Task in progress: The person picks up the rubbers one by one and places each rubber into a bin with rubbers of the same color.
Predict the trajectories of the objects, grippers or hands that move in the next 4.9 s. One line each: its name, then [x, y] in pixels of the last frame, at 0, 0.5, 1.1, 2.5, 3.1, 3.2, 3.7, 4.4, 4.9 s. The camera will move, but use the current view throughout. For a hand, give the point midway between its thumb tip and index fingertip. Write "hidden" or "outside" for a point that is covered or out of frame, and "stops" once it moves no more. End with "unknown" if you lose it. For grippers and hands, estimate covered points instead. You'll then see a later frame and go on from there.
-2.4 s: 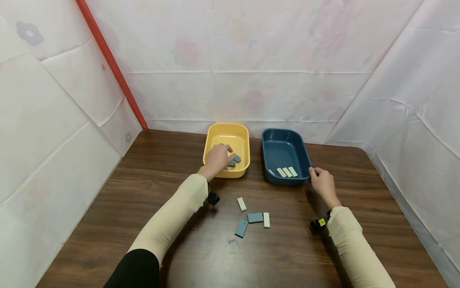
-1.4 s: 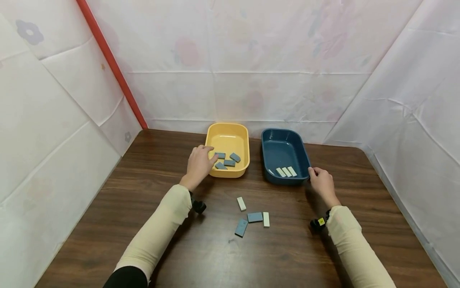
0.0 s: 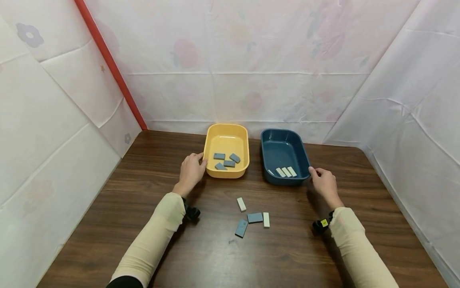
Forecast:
white rubber: [266, 220] [266, 220] [266, 220] [266, 219] [268, 206] [270, 201] [276, 177] [279, 164] [276, 164]
right hand: [306, 169] [306, 164] [278, 178] [258, 222] [261, 209] [261, 203] [268, 178] [271, 164] [268, 163]

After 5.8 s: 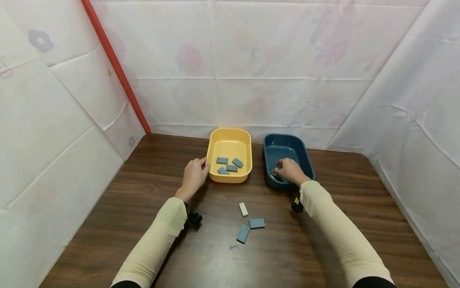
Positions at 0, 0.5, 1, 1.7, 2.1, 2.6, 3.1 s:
left hand: [202, 160] [201, 160] [202, 161] [202, 161] [202, 161] [204, 161] [220, 166]
right hand: [269, 169] [285, 158] [304, 166] [307, 172] stops

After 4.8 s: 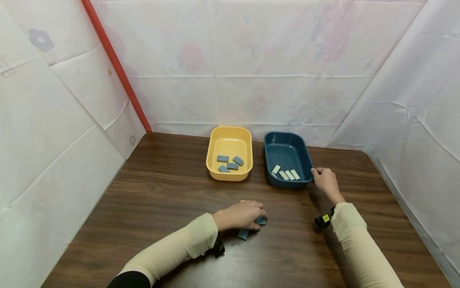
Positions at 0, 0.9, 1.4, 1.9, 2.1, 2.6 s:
blue-grey rubber: [260, 221] [261, 214] [254, 194] [241, 170] [236, 163] [226, 155]
left hand: [259, 226] [258, 216] [252, 196] [239, 171] [234, 163] [223, 154]

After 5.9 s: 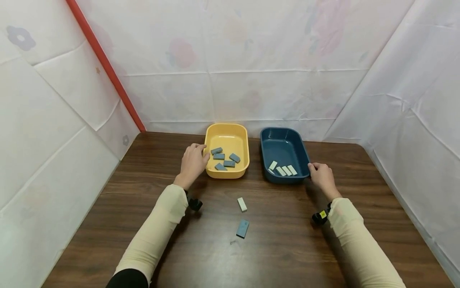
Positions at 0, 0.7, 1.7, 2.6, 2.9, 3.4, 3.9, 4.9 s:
right hand: [304, 165] [304, 166] [303, 159] [273, 165] [263, 169] [244, 182] [233, 199] [236, 199]

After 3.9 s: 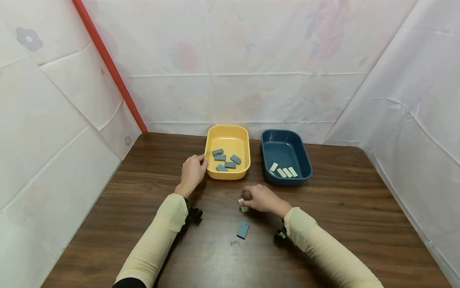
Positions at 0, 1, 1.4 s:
white rubber: [243, 206] [244, 199] [248, 190]
right hand: [234, 200] [237, 200] [241, 190]

